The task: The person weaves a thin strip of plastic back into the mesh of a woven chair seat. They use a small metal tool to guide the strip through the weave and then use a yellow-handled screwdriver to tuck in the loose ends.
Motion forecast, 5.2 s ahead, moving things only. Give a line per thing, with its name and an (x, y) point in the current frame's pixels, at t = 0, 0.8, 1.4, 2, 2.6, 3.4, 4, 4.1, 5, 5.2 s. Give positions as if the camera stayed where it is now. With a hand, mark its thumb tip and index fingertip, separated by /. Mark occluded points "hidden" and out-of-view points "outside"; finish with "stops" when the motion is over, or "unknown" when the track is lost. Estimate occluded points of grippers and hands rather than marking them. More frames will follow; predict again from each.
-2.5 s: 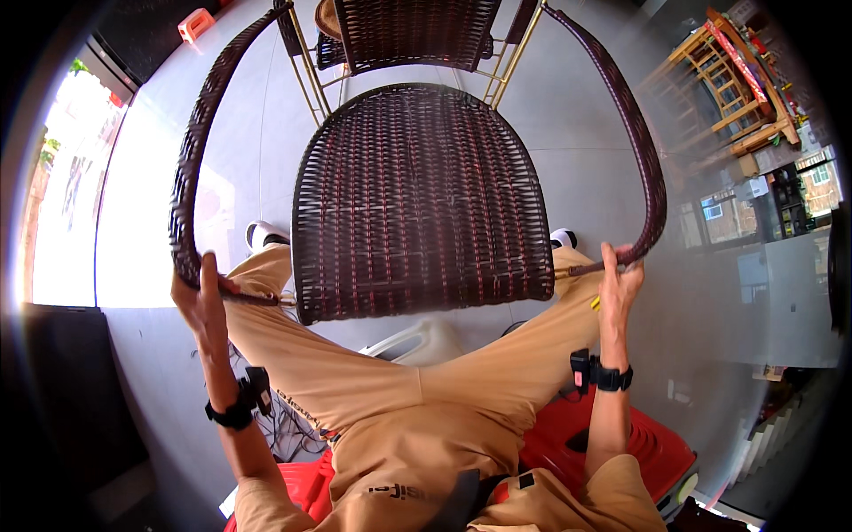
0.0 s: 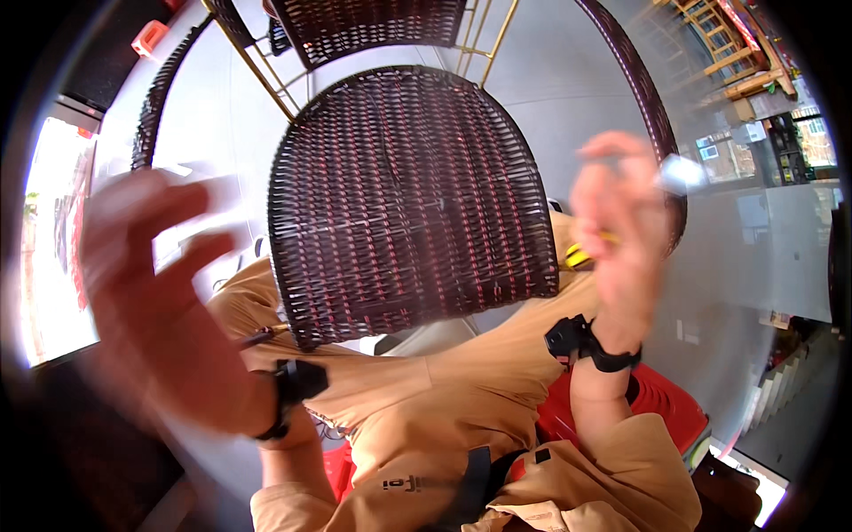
yellow-handled screwdriver: (615, 234) (481, 253) (470, 226) (429, 203) (430, 206) (426, 207) (424, 208) (424, 208) (436, 199) (433, 196)
thin dark plastic strip: hidden (375, 115) (380, 188) (389, 199) (387, 198) (392, 188) stops
left hand: (164, 263)/(163, 172) (378, 129)/(380, 128) (377, 184)/(382, 188) (383, 199)/(390, 197) (381, 201)/(393, 203) (385, 185)/(384, 183) (390, 186)/(389, 187) stops
right hand: (600, 170)/(594, 158) (468, 236)/(455, 237) (463, 227)/(452, 212) (430, 202)/(415, 186) (428, 203)/(415, 187) unknown

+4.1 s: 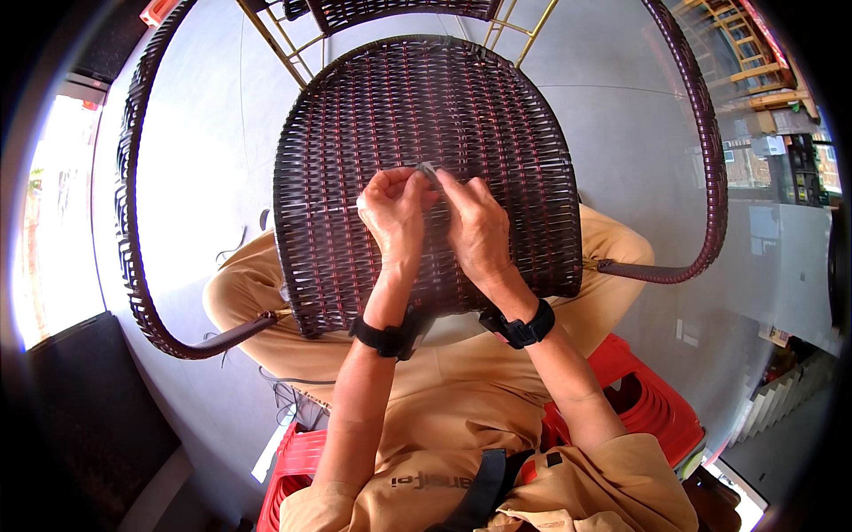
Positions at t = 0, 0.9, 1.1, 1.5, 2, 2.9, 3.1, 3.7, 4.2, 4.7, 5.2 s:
yellow-handled screwdriver: (451, 197) (465, 189) (462, 185) (465, 180) (455, 190) (454, 191) (454, 190) (460, 192) (463, 178) (455, 180) (456, 180)
right hand: (457, 201)/(442, 170) (469, 189)/(456, 167) (464, 182)/(451, 163) (461, 180)/(449, 158) (461, 200)/(444, 167) (461, 203)/(444, 166) (459, 201)/(443, 164) (465, 193)/(449, 165) (461, 174)/(447, 157) (459, 190)/(442, 157) (460, 191)/(443, 157)

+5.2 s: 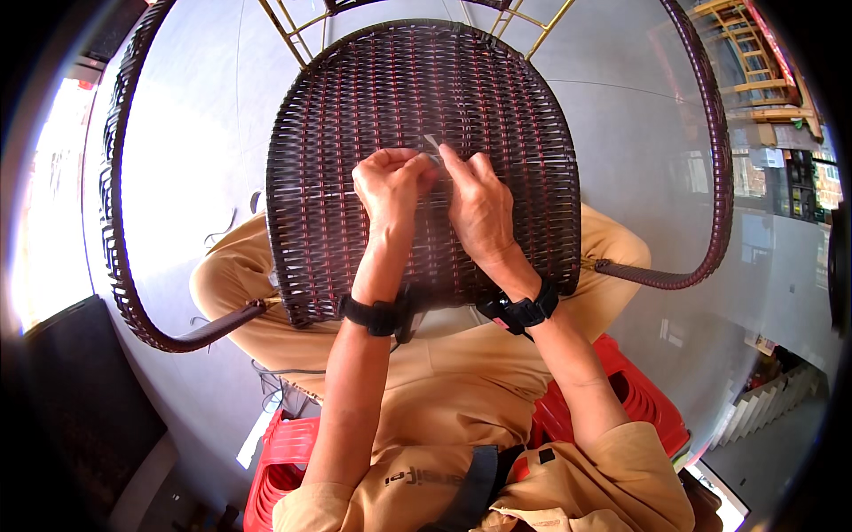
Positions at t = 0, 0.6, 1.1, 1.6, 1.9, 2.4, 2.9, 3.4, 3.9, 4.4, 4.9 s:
yellow-handled screwdriver: (457, 170) (455, 170) (464, 160) (463, 157) (456, 162) (457, 162) (456, 162) (469, 159) (470, 147) (457, 151) (457, 154)
left hand: (421, 153)/(417, 153) (423, 164)/(421, 167) (424, 163)/(408, 151) (429, 167)/(411, 138) (426, 167)/(414, 135) (421, 159)/(415, 132) (423, 158)/(410, 151) (424, 158)/(415, 159) (430, 166)/(415, 139) (431, 169)/(416, 132) (431, 169)/(419, 129)
right hand: (460, 182)/(445, 146) (455, 178)/(443, 145) (463, 164)/(451, 137) (459, 159)/(445, 137) (455, 168)/(443, 137) (456, 170)/(444, 136) (455, 166)/(443, 137) (466, 159)/(454, 136) (461, 147)/(448, 125) (452, 164)/(444, 127) (454, 167)/(443, 127)

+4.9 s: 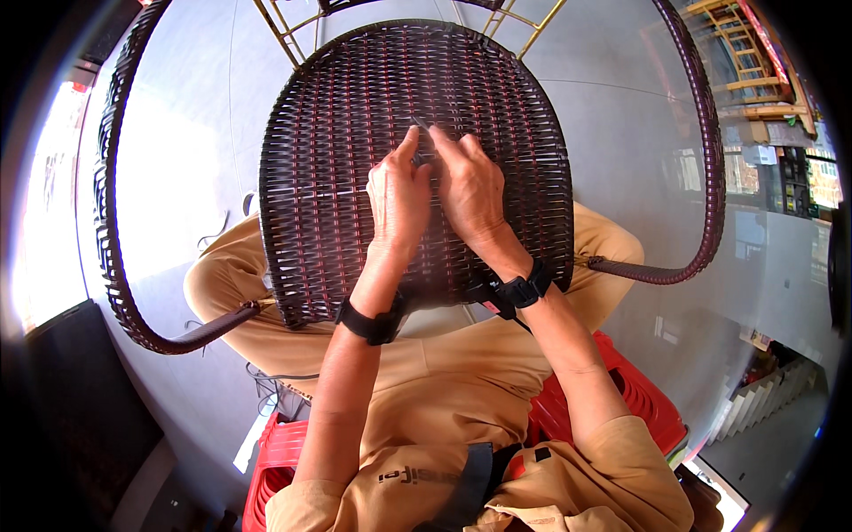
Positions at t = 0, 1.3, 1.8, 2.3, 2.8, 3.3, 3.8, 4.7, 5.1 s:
yellow-handled screwdriver: (450, 153) (448, 154) (450, 155) (449, 154) (448, 154) (450, 154) (449, 150) (470, 128) (472, 129)
thin dark plastic strip: (421, 150) (417, 153) (418, 153) (415, 146) (413, 150) (415, 145) (408, 134) stops
left hand: (424, 168)/(412, 129) (414, 156)/(420, 166) (412, 156)/(419, 166) (412, 152)/(413, 165) (404, 152)/(406, 161) (407, 146)/(406, 156) (408, 144)/(396, 128) stops
right hand: (446, 167)/(435, 127) (449, 159)/(436, 129) (449, 159)/(436, 130) (448, 158)/(435, 130) (446, 157)/(434, 129) (446, 159)/(434, 129) (449, 155)/(436, 130) (454, 127)/(453, 125) (465, 121)/(441, 121)

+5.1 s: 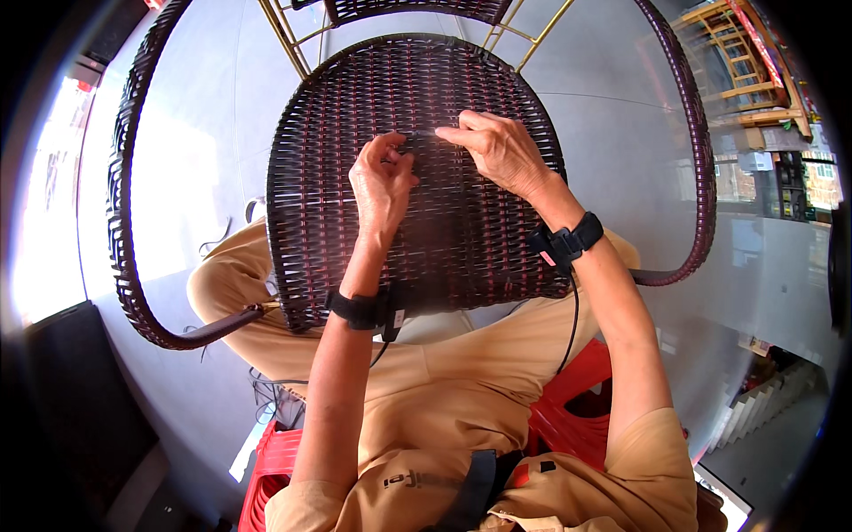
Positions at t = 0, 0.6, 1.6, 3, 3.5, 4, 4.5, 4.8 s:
yellow-handled screwdriver: (473, 140) (463, 150) (465, 159) (445, 163) stops
thin dark plastic strip: (411, 144) (413, 146) (421, 166) (422, 164) (421, 161) (413, 154) (420, 160) (419, 158)
left hand: (408, 155)/(406, 139) (408, 157)/(409, 140) (416, 170)/(427, 184) (414, 168)/(422, 179) (414, 164)/(420, 174) (413, 155)/(416, 170) stops
right hand: (467, 133)/(444, 132) (461, 147)/(443, 139) (455, 157)/(456, 141) (436, 166)/(433, 136) (445, 170)/(437, 136) stops

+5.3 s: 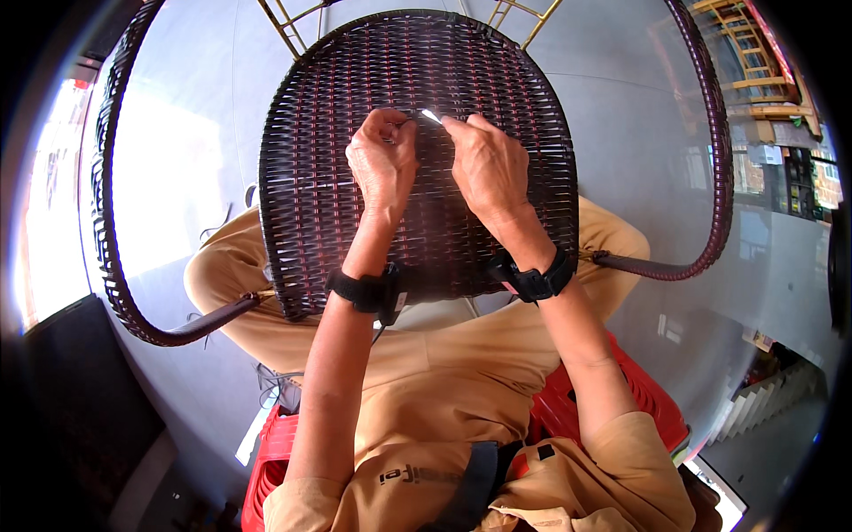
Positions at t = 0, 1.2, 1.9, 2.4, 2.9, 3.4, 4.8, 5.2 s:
yellow-handled screwdriver: (462, 138) (470, 118) (468, 125) (462, 117) (459, 114) (463, 124) (469, 134) (460, 130)
left hand: (408, 123)/(404, 120) (407, 135)/(406, 119) (408, 135)/(406, 119) (403, 137)/(402, 119) (400, 133)/(399, 115) (400, 134)/(400, 115) (406, 147)/(404, 118) (408, 146)/(404, 118)
right hand: (460, 137)/(448, 119) (465, 120)/(452, 109) (448, 125)/(450, 123) (448, 118)/(434, 112) (452, 117)/(430, 112) (459, 121)/(440, 116) (440, 134)/(438, 117) (452, 124)/(438, 116)

